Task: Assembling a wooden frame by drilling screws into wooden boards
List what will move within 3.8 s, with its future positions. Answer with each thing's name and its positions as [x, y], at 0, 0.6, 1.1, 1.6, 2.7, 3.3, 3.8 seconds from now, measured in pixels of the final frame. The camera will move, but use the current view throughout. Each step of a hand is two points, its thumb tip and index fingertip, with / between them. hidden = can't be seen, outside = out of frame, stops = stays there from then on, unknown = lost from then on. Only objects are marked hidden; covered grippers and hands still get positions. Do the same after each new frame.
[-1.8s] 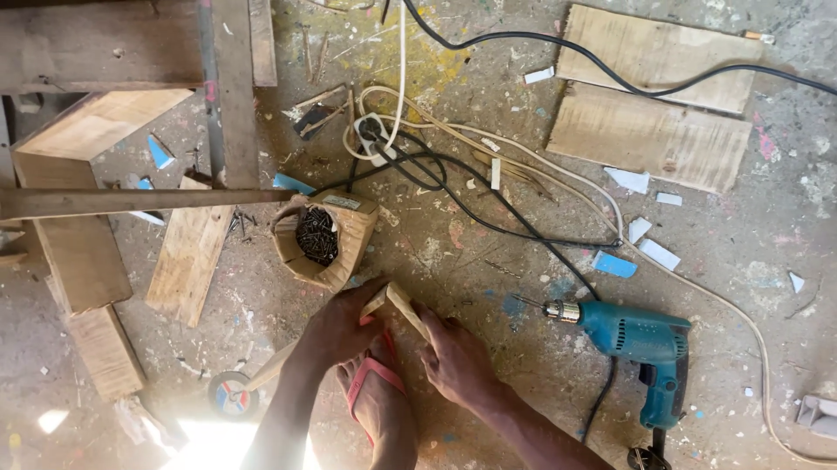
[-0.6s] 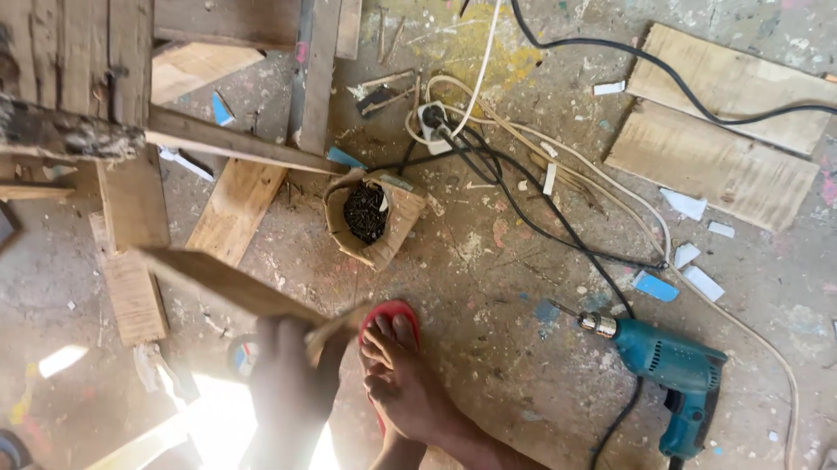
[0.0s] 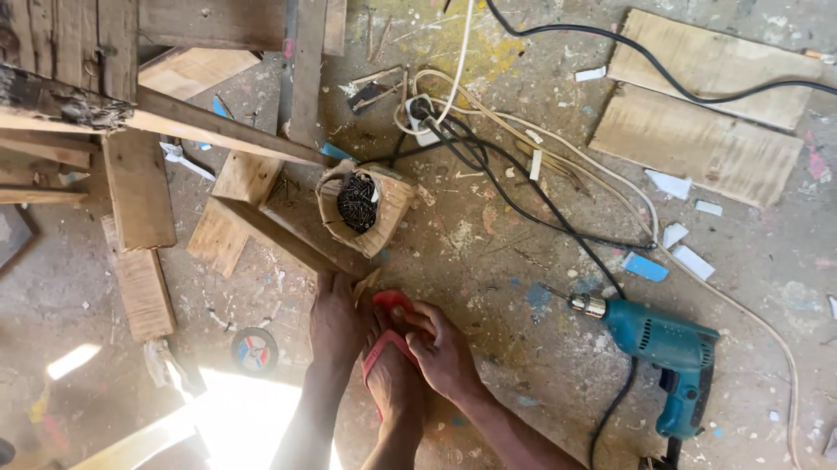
mitred wooden board: [285, 242] [297, 263] [295, 261] [279, 256] [284, 269] [296, 263] [297, 249]
mitred wooden board: [362, 292] [361, 355] [353, 345] [345, 339] [345, 376] [363, 368] [354, 345]
left hand: [366, 290]/[357, 279] [374, 297]/[361, 286] [355, 311]/[365, 284] [326, 297]/[336, 281] [349, 297]/[365, 283] [351, 306]/[375, 282] [513, 376]/[513, 359]
right hand: [412, 341]/[413, 304] [420, 333]/[421, 307] [353, 355]/[398, 289] [339, 341]/[379, 285] [327, 333]/[370, 277] [342, 353]/[389, 279] [671, 361]/[677, 319]

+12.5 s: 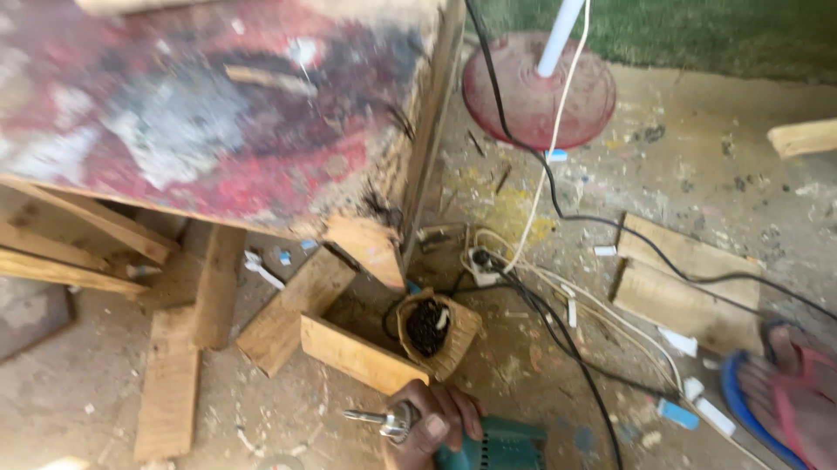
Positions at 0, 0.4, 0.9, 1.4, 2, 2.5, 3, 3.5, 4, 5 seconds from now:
teal electric drill: [494, 446] [514, 464] outside outside outside stops
mitred wooden board: [362, 356] [362, 356] [362, 356] [356, 363] [371, 366] [378, 348] [368, 359] [364, 360] [369, 348] [371, 353]
mitred wooden board: hidden [398, 469] [398, 469] [398, 469] [398, 469] [398, 469] outside outside outside outside
left hand: [440, 418]/[436, 423] [351, 383]/[356, 364] [370, 377]/[369, 366] [388, 384]/[392, 364] outside [405, 377]/[411, 343] [419, 389]/[417, 361] [423, 393]/[430, 383] [419, 394]/[427, 386] [431, 412]/[424, 392]

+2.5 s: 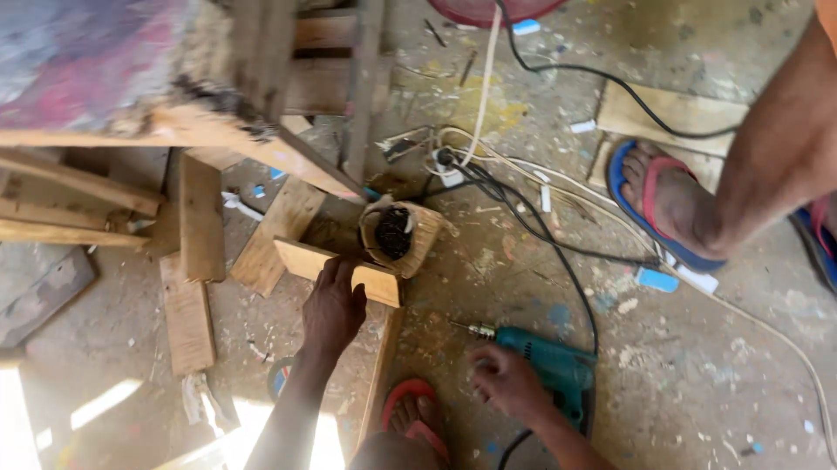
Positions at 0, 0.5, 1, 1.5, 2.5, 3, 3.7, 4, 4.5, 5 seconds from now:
mitred wooden board: [381, 375] [397, 377] [396, 379] [398, 371] [395, 375] [395, 380] [391, 378] [388, 381] [380, 385] [378, 389]
left hand: [359, 293]/[356, 261] [391, 300]/[381, 276] [391, 303]/[397, 293] [390, 305]/[397, 295] [406, 317]/[399, 301] [410, 316]/[405, 291] [410, 310]/[401, 300] [411, 308]/[401, 300] [407, 310]/[397, 304] [404, 312]/[393, 304]
right hand: [476, 376]/[470, 362] [399, 346]/[421, 295] [391, 336]/[413, 291] [390, 335]/[408, 309] [417, 325]/[413, 289] [419, 319]/[409, 293] [418, 313]/[405, 295] [416, 323]/[406, 298] [434, 268]/[425, 256] [383, 234]/[383, 219]

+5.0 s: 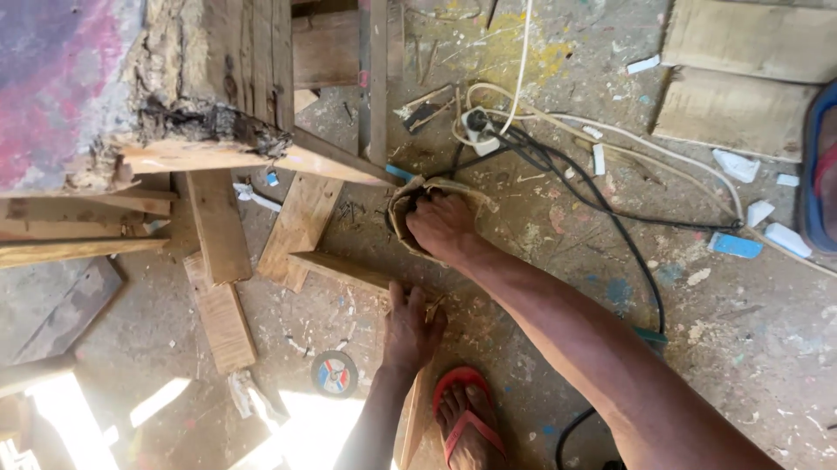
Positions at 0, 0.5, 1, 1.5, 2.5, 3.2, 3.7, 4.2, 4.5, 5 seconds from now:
teal electric drill: [646, 342] [646, 342] [646, 342] [646, 342] [646, 342] [613, 353] [619, 357] [624, 362] [593, 355] [593, 355]
mitred wooden board: [362, 278] [357, 281] [354, 287] [369, 278] [379, 277] [390, 260] [390, 260] [390, 260] [390, 260] [383, 264]
mitred wooden board: [418, 398] [406, 404] [399, 415] [430, 394] [451, 374] [436, 369] [428, 359] [419, 360] [414, 376] [416, 388]
left hand: [442, 314]/[429, 305] [433, 318]/[423, 304] [431, 321]/[420, 306] [451, 336]/[438, 296] [454, 317]/[433, 285] [425, 325]/[416, 312] [435, 325]/[415, 312] [412, 299]/[410, 315] [418, 327]/[417, 326] [401, 289]/[393, 243]
right hand: [413, 226]/[411, 209] [441, 228]/[425, 225] [435, 249]/[421, 238] [632, 301]/[642, 276] [553, 338]/[546, 324] [649, 377]/[668, 362] [634, 392]/[662, 362] [649, 405]/[677, 399] [573, 382]/[576, 337] [441, 358]/[437, 334]

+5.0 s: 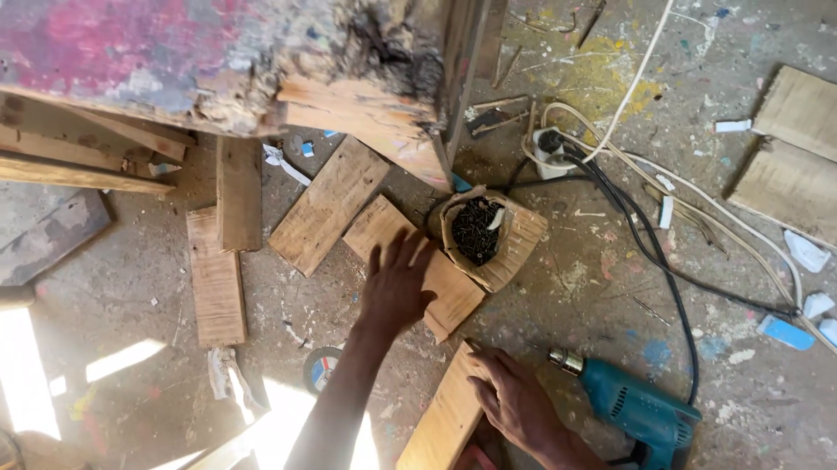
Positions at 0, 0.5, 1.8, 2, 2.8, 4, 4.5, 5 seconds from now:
teal electric drill: [636, 409] [636, 409] [636, 409] [636, 409] [643, 410] [627, 403] [639, 405] [663, 394]
mitred wooden board: [413, 266] [395, 288] [409, 336] stops
mitred wooden board: [445, 415] [448, 414] [454, 427] [470, 425] [479, 429] [479, 429] [479, 429] [487, 421]
left hand: [431, 298]/[433, 247] [418, 303]/[418, 286] [395, 203]/[381, 208] [390, 205]/[380, 203] [511, 341]/[508, 334] [507, 310]/[517, 312] [514, 313]/[525, 313] [488, 366]/[490, 352]
right hand: [471, 384]/[469, 357] [463, 377]/[481, 338] [469, 383]/[475, 349] [485, 396]/[505, 343] [654, 454]/[696, 434] [650, 463]/[624, 420] [648, 468]/[645, 420] [673, 449]/[652, 415]

